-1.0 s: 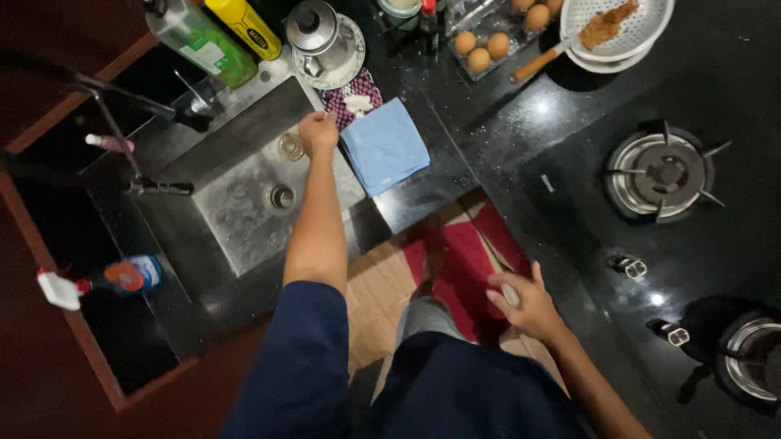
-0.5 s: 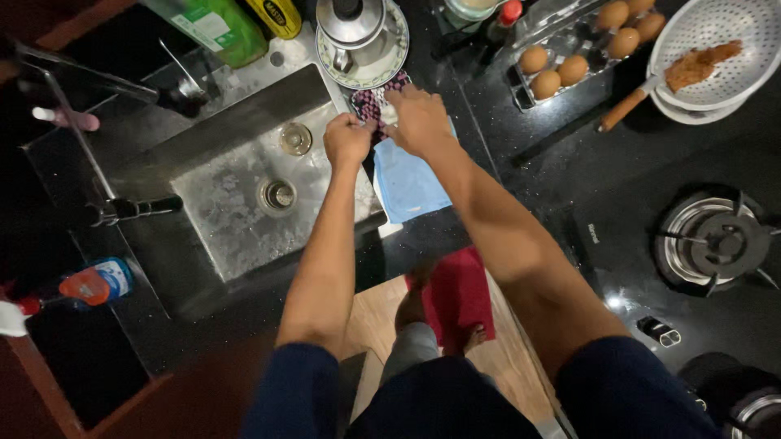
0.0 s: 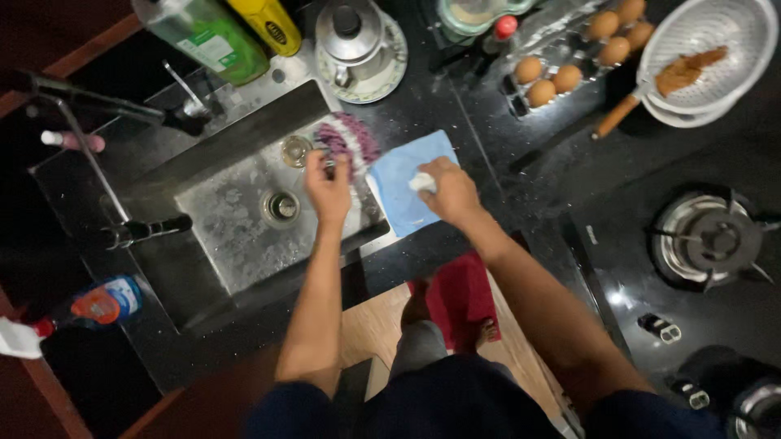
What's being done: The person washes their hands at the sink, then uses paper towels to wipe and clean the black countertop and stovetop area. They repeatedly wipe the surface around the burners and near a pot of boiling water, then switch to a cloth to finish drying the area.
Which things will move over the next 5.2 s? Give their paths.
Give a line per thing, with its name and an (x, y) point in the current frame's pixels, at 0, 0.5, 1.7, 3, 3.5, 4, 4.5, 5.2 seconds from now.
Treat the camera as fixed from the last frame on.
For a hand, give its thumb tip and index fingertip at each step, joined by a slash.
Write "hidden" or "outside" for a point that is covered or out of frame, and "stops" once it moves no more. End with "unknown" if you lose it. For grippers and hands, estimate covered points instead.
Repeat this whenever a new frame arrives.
pink, black and white woven pot holder: (347, 144) (624, 342) outside outside outside outside outside outside
left hand: (340, 156)/(330, 154) (619, 361)/(611, 339) outside outside outside outside outside outside
right hand: (418, 187)/(418, 162) (625, 324)/(598, 307) outside outside outside outside outside outside

